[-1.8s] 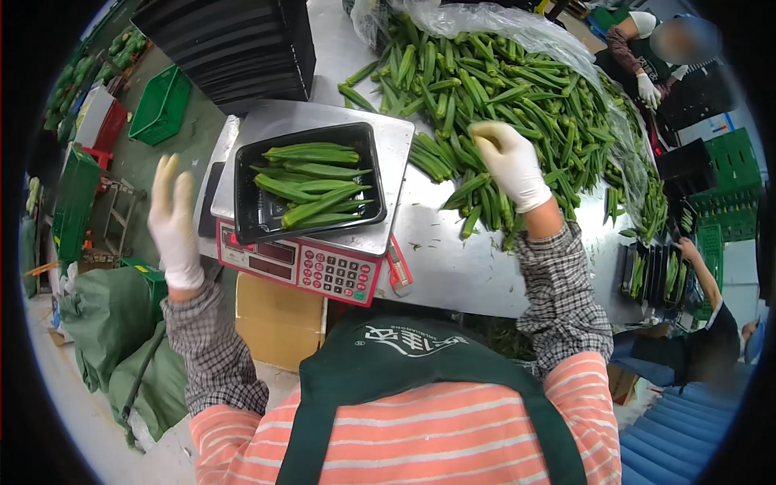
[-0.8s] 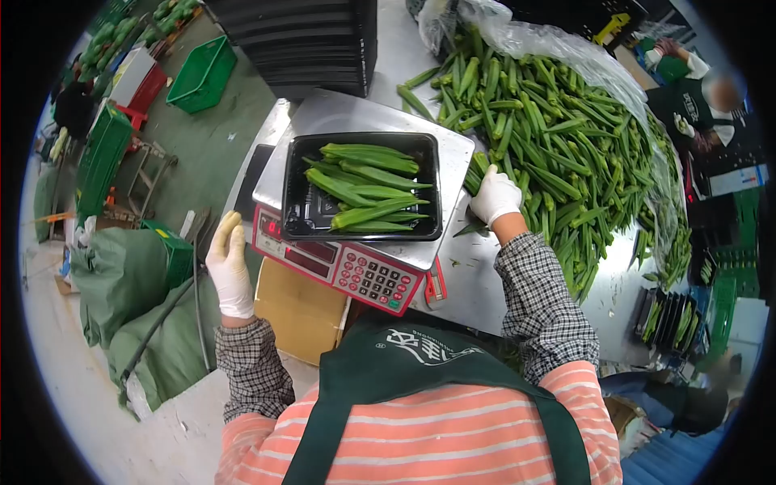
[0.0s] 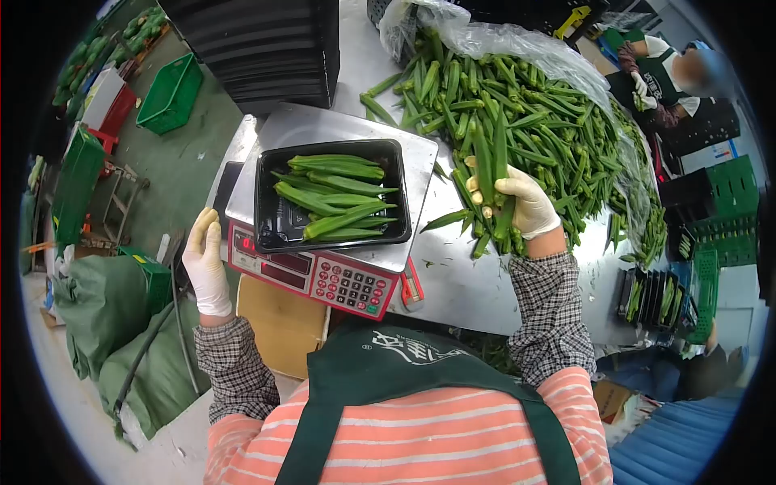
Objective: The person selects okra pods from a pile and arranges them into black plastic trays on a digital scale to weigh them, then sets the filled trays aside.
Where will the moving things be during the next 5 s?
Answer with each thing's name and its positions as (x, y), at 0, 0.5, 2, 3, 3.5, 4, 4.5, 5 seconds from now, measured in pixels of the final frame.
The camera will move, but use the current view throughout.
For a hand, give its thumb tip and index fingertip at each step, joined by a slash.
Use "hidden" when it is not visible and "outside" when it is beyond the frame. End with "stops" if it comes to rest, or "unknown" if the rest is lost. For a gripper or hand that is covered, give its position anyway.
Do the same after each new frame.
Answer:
black plastic tray: (332, 195) (332, 195) (332, 195) (332, 195) (332, 195) (331, 193) (396, 193) (596, 274)
handful of okra pods: (491, 164) (333, 178) (336, 189) (336, 189) (336, 189) (336, 189) hidden hidden
left hand: (214, 225)/(213, 212) (199, 247)/(195, 233) (224, 194)/(222, 180) unknown
right hand: (502, 181)/(473, 164) (370, 179)/(340, 141) (367, 194)/(367, 170) unknown

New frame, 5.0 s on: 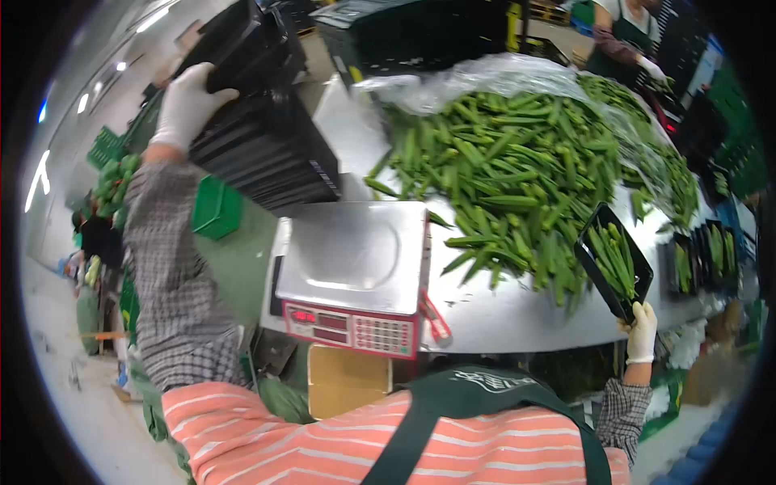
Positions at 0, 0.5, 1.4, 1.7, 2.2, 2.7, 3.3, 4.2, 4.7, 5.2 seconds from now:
black plastic tray: (614, 261) (662, 296) (661, 289) stops
black plastic tray: (230, 55) (360, 251) stops
handful of okra pods: hidden hidden hidden hidden (468, 186) (478, 228) (470, 258) (410, 307) (381, 251) (381, 251)
handful of okra pods: hidden hidden hidden hidden (577, 184) (545, 217) (517, 229) (363, 261) hidden hidden
okra pod: hidden hidden hidden hidden hidden hidden hidden hidden (464, 248) (539, 277)
left hand: (231, 91)/(212, 64) (361, 304)/(350, 290) (514, 192)/(515, 152) (521, 219)/(518, 175) (488, 189)/(472, 180) (483, 239)/(472, 217) (472, 274)/(461, 249) (389, 320)/(390, 284) (397, 259)/(391, 217) (531, 289)/(533, 272)
right hand: (637, 300)/(629, 304) (664, 332)/(661, 336) (626, 274)/(629, 262) (552, 210)/(556, 182) (575, 213)/(576, 203) (547, 228)/(545, 216) (511, 267)/(512, 253) (354, 250)/(345, 228) (489, 253)/(490, 247) (553, 275)/(550, 271)

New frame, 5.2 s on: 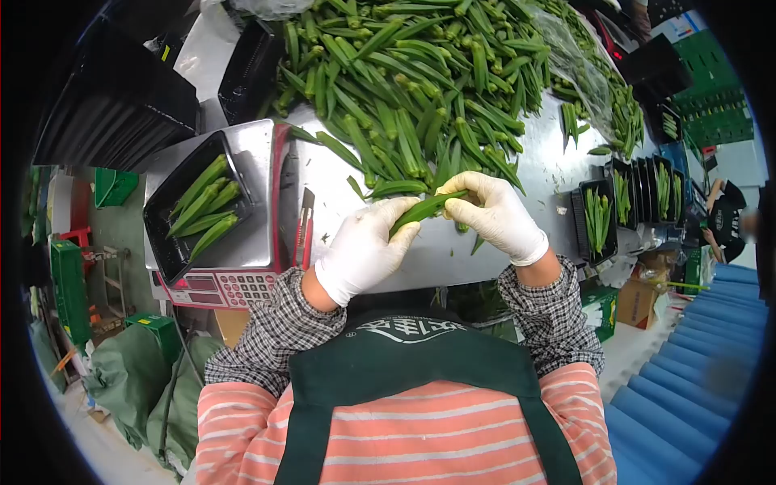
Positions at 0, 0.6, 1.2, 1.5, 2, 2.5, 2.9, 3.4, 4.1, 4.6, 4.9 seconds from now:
okra pod: (426, 209) (477, 221) (503, 216) (511, 219) hidden hidden hidden hidden hidden hidden hidden
handful of okra pods: hidden hidden hidden hidden hidden (396, 183) (372, 231) (397, 185) (192, 186) (197, 219) (197, 219)
okra pod: hidden hidden hidden hidden (519, 171) (516, 165) (469, 171) (493, 177) hidden hidden hidden
okra pod: hidden hidden hidden hidden hidden hidden hidden hidden hidden (377, 125) (356, 143)
left hand: (414, 227)/(416, 201) (477, 235)/(472, 220) (501, 231)/(498, 214) (513, 231)/(507, 220) (465, 213)/(460, 201) (415, 177)/(413, 170) (393, 211)/(392, 206) (394, 190)/(398, 171) (192, 206)/(167, 175) (108, 264)/(98, 249) (107, 283)/(100, 273)
right hand: (447, 206)/(443, 199) (502, 215)/(499, 214) (515, 210)/(508, 209) (541, 197)/(520, 207) (574, 266)/(575, 259) (522, 182)/(516, 178) (458, 181)/(463, 164) (503, 195)/(487, 188) (419, 231)/(414, 222) (377, 171)/(379, 142) (368, 167)/(375, 142)

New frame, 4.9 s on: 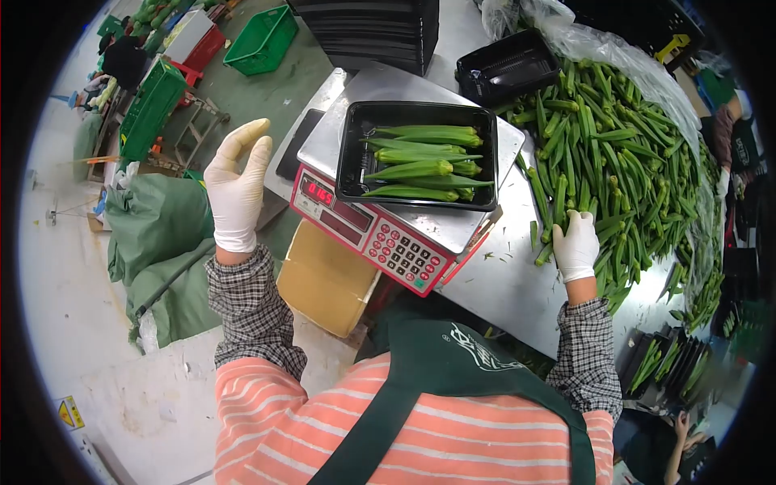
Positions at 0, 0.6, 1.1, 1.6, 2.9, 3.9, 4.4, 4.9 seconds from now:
black plastic tray: (417, 155) (417, 155) (417, 155) (456, 173) (655, 367) (684, 363) stops
black plastic tray: (507, 68) (507, 68) (507, 68) (512, 70) (433, 127) (423, 133) stops
stack of okra-filled black trays: (635, 361) (635, 361) (635, 361) (635, 361) (641, 363) (671, 357) stops
okra pod: (560, 202) (585, 193) (418, 150) hidden hidden hidden hidden hidden
left hand: (268, 141)/(265, 124) (285, 131)/(287, 115) (253, 118)/(254, 105) (490, 65)/(490, 52) (509, 189)/(525, 166) (570, 240)/(590, 227) (594, 261)/(606, 250) (620, 264)/(624, 263)
right hand: (555, 227)/(573, 213) (585, 216)/(591, 203) (529, 124)/(527, 118) (520, 197)/(521, 200) (633, 392)/(631, 385) (668, 387)/(666, 381) (669, 390)/(667, 388) (642, 314)/(646, 306)

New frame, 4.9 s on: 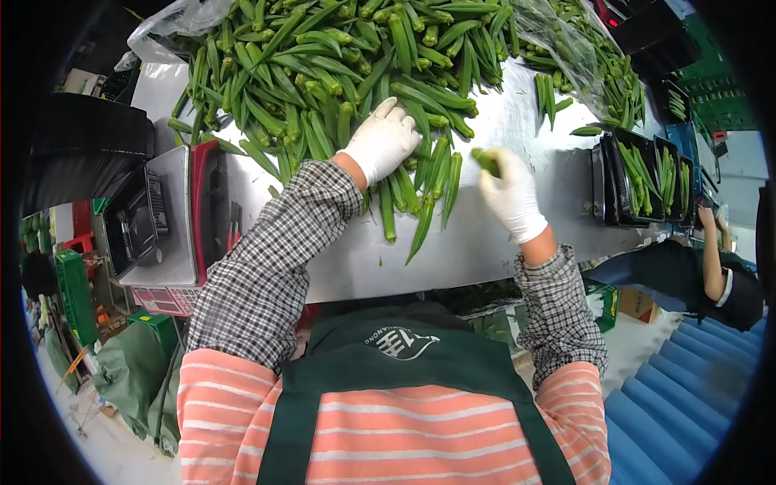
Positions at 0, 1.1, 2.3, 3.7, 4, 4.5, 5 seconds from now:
handful of okra pods: (485, 160) (391, 180) (402, 162) (121, 210) (139, 238) stops
handful of okra pods: hidden (290, 136) (277, 187) (117, 291) (113, 271) (120, 213) (122, 213)
okra pod: hidden hidden (285, 147) (89, 274) (93, 254) (106, 219) (107, 213)
left hand: (400, 141)/(408, 134) (299, 151)/(287, 143) (257, 205)/(280, 167) (101, 319)/(103, 290) (95, 300)/(102, 271) (104, 249)/(111, 217) (103, 243)/(115, 210)
right hand: (484, 173)/(481, 159) (393, 196)/(402, 162) (404, 181)/(375, 154) (114, 239)/(119, 214) (62, 245)/(64, 225) (109, 219)/(114, 208) (115, 210)/(120, 201)

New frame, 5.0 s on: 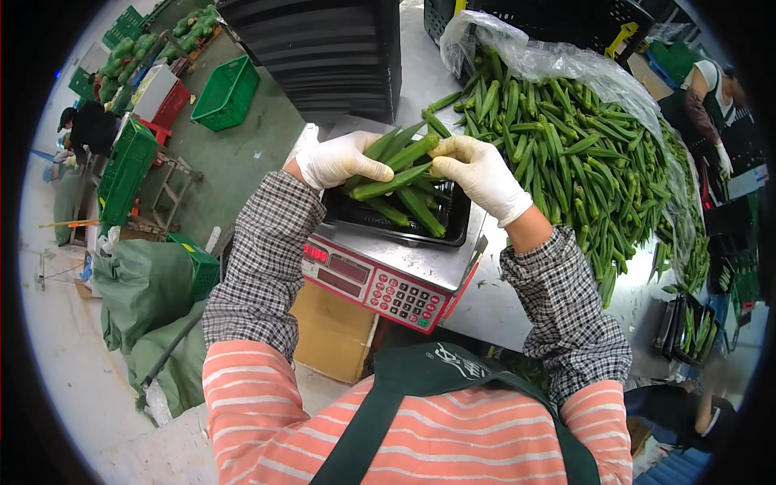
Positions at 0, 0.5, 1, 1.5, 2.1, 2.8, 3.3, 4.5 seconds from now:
handful of okra pods: (390, 161) (416, 159) (406, 182) (406, 182) (406, 182) (406, 182) (406, 182) hidden
okra pod: (410, 153) (528, 179) hidden hidden hidden hidden hidden hidden
handful of okra pods: hidden hidden hidden (539, 265) (584, 262) (626, 303) (622, 302) (404, 177)
okra pod: hidden hidden hidden hidden hidden hidden (557, 253) (273, 184)
left hand: (392, 178)/(412, 157) (405, 175)/(412, 156) (382, 164)/(392, 150) (505, 318)/(512, 305) (578, 255)/(567, 242) (570, 269)/(562, 232) (548, 269)/(551, 241) (288, 193)/(290, 156)
right hand: (435, 163)/(431, 156) (567, 170)/(555, 167) (623, 375)/(631, 367) (537, 281)/(555, 257) (574, 281)/(588, 273) (631, 310)/(621, 289) (634, 302)/(617, 283) (415, 167)/(418, 140)

